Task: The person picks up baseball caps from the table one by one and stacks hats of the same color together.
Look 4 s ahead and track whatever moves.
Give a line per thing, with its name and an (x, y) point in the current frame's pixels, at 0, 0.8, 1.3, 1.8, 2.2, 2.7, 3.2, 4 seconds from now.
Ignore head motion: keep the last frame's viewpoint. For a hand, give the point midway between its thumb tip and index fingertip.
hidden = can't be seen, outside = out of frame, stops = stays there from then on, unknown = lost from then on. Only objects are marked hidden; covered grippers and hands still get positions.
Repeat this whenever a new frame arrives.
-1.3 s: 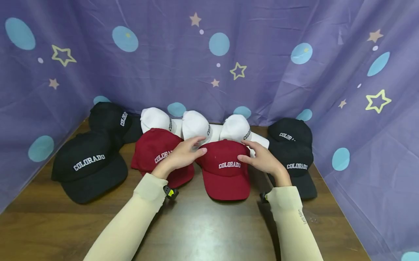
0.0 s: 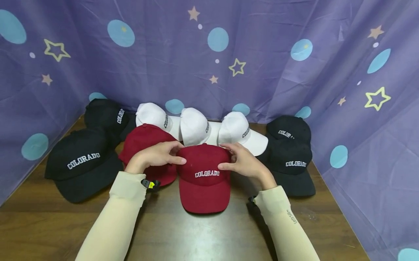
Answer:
left hand: (181, 157) (178, 156) (180, 151) (170, 142) (141, 126) (127, 128) (127, 132) (129, 134)
right hand: (215, 156) (212, 159) (214, 155) (216, 152) (214, 148) (207, 151) (204, 153) (203, 155)

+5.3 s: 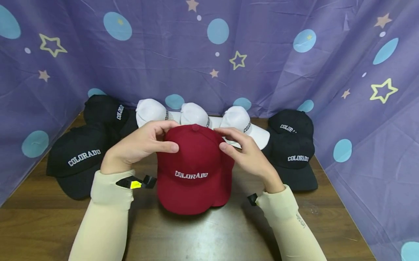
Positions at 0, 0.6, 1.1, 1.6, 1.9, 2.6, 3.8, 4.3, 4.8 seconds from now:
red baseball cap: (191, 169) (200, 174) (210, 177) (207, 172) (206, 171) (205, 172) (202, 171) stops
left hand: (178, 141) (190, 146) (191, 150) (191, 141) (188, 142) (184, 146) (179, 145) stops
right hand: (212, 138) (218, 151) (223, 146) stops

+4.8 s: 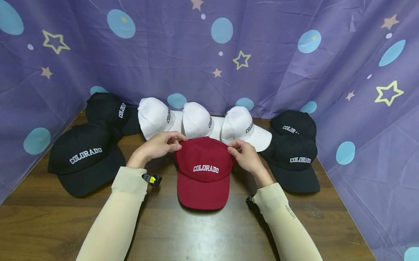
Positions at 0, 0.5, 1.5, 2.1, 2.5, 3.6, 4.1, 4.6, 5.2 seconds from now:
white baseball cap: (200, 121) (200, 121) (200, 121) (201, 118) (196, 110) (197, 147) (198, 169) (189, 168) (167, 167)
left hand: (179, 144) (176, 140) (177, 125) (189, 117) (186, 101) (169, 115) (171, 133) (162, 133) (141, 132)
right hand: (223, 148) (228, 145) (232, 134) (230, 135) (229, 136) (232, 127) (221, 141) (211, 149) (183, 146)

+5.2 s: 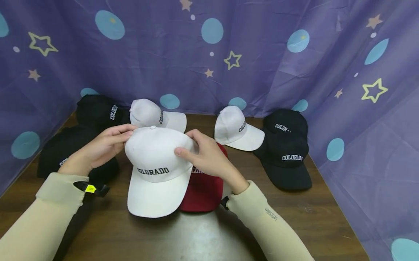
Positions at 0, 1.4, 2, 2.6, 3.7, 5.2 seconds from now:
white baseball cap: (158, 168) (125, 169) (130, 164) (130, 163) (142, 175) (142, 175)
left hand: (133, 134) (107, 137) (111, 133) (111, 131) (160, 115) (217, 125)
right hand: (175, 147) (146, 143) (141, 146) (142, 147) (231, 122) (255, 121)

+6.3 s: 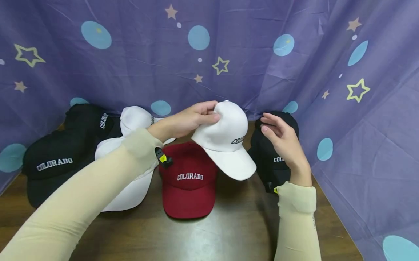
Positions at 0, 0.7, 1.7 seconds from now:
white baseball cap: (225, 138) (208, 166) (200, 167)
left hand: (218, 117) (197, 134) (177, 137)
right hand: (257, 121) (238, 138) (226, 148)

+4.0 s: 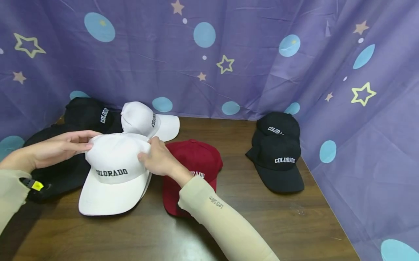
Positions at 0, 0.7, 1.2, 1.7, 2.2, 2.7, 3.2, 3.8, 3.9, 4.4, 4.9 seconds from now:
white baseball cap: (145, 121) (145, 121) (145, 121) (145, 121) (145, 121) (145, 121) (147, 122) (151, 102) (151, 97) (159, 119) (166, 159)
left hand: (95, 143) (96, 141) (95, 144) (96, 132) (109, 112) (116, 120) (129, 120) (135, 94) (134, 88) (135, 93) (143, 120)
right hand: (140, 149) (140, 152) (139, 154) (153, 143) (196, 129) (209, 129) (210, 130) (215, 128) (217, 127) (218, 125) (208, 125)

